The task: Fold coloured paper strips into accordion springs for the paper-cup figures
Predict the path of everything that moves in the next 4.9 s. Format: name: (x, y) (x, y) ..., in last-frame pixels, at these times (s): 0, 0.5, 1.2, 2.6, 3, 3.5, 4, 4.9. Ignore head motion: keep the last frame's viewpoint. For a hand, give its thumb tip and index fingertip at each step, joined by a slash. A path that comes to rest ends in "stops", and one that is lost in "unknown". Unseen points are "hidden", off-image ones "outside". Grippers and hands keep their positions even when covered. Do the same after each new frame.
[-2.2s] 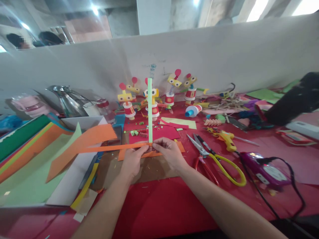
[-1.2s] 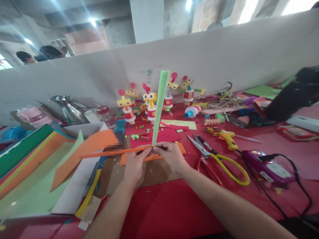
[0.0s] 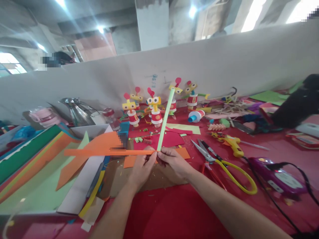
light green paper strip: (166, 119) (185, 114) (172, 116) (168, 115) (160, 115) (146, 117) (149, 119) (149, 126)
orange paper strip: (110, 153) (118, 149) (126, 146) (123, 161) (124, 156) (121, 159) (123, 161) (120, 166)
left hand: (159, 153)/(157, 161) (154, 151)/(155, 162) (157, 154)/(157, 159) (155, 151)/(158, 152) (155, 151)/(157, 152) (152, 151)/(153, 152) (154, 153)/(154, 154) (153, 159)/(153, 157)
right hand: (157, 153)/(159, 161) (156, 154)/(157, 161) (157, 153)/(155, 157) (158, 150)/(158, 156) (157, 150)/(159, 158) (158, 149)/(157, 158) (158, 153)/(159, 158) (158, 154)/(156, 152)

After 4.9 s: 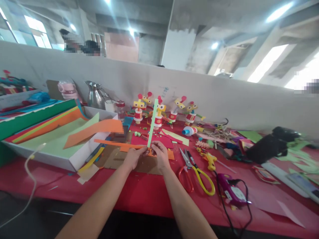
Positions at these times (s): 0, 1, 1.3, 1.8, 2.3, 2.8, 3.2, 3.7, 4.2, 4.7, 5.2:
light green paper strip: (153, 123) (154, 124) (156, 138) (147, 182) (147, 185) (146, 186) (139, 189) (128, 165) (130, 136) stops
orange paper strip: (122, 145) (120, 143) (120, 143) (119, 144) (119, 144) (121, 144) (125, 142) (147, 122) (163, 131) (160, 132) (162, 129)
left hand: (149, 147)/(148, 147) (148, 149)/(146, 148) (149, 149)/(148, 147) (148, 149)/(147, 148) (148, 149)/(147, 145) (148, 148)/(146, 146) (148, 151)/(145, 145) (152, 155)/(153, 146) (146, 145)/(148, 147) (149, 148)/(149, 148) (149, 148)/(148, 149)
right hand: (153, 144)/(151, 144) (149, 149)/(149, 148) (151, 149)/(150, 149) (151, 151)/(149, 150) (153, 150)/(149, 148) (149, 150)/(148, 148) (149, 151)/(148, 151) (156, 145)/(155, 146) (151, 149)/(151, 150) stops

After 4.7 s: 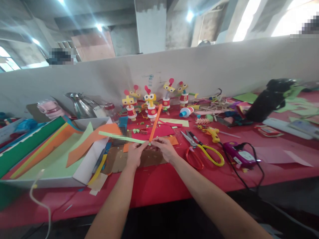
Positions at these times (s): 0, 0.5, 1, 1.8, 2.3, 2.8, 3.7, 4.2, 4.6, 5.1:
orange paper strip: (156, 123) (157, 119) (155, 122) (156, 122) (154, 123) (154, 119) (152, 114) (147, 138) (147, 184) (148, 183)
left hand: (149, 143)/(149, 142) (149, 142)/(149, 143) (149, 142)/(149, 143) (150, 143)/(150, 144) (150, 143)/(150, 145) (152, 144)/(149, 151) (149, 142)/(149, 149) (149, 143)/(149, 148) (148, 143)/(149, 144) (150, 144)/(148, 149)

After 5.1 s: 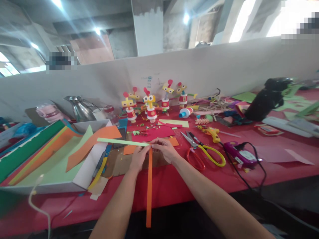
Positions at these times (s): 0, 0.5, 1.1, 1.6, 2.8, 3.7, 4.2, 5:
light green paper strip: (124, 142) (123, 145) (125, 146) (124, 144) (123, 144) (163, 140) (126, 144) (124, 147)
orange paper strip: (150, 186) (152, 184) (156, 185) (153, 185) (159, 184) (159, 185) (156, 183) (154, 181)
left hand: (150, 146)/(149, 151) (150, 145)/(150, 150) (151, 145)/(150, 151) (151, 145)/(150, 150) (151, 145)/(150, 145) (151, 145)/(150, 145) (151, 144)/(151, 142) (151, 145)/(149, 147)
right hand: (152, 145)/(152, 143) (152, 142)/(155, 149) (152, 142)/(155, 147) (151, 143)/(154, 148) (152, 143)/(155, 146) (151, 144)/(155, 146) (152, 143)/(156, 146) (151, 143)/(152, 145)

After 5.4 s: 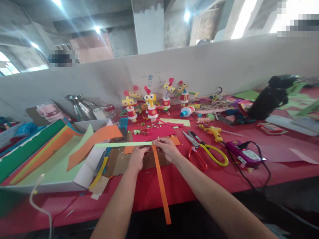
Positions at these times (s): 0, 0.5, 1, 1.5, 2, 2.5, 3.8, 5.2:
light green paper strip: (124, 144) (156, 140) (178, 145) (178, 137) (177, 138) (129, 129) (129, 130) (133, 126)
orange paper strip: (161, 185) (163, 185) (162, 185) (165, 180) (157, 184) (158, 179) (171, 125) (173, 128)
left hand: (152, 147)/(151, 145) (153, 145)/(150, 145) (152, 145)/(150, 144) (151, 142)/(150, 142) (152, 145)/(151, 145) (146, 141)/(143, 143) (149, 143)/(148, 144) (150, 143)/(148, 142)
right hand: (153, 142)/(155, 144) (152, 144)/(155, 145) (153, 145)/(153, 146) (154, 142)/(153, 143) (152, 144)/(153, 144) (150, 148)/(150, 139) (151, 144)/(152, 147) (151, 145)/(152, 145)

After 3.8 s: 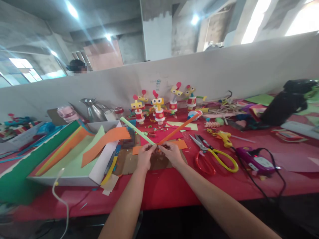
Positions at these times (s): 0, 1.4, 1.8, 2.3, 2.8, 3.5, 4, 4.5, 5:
light green paper strip: (138, 131) (143, 128) (144, 130) (149, 129) (158, 127) (162, 123) (156, 123) (159, 122) (165, 124)
orange paper strip: (179, 129) (181, 132) (178, 129) (181, 132) (139, 134) (137, 143) (133, 146) (135, 145) (138, 142)

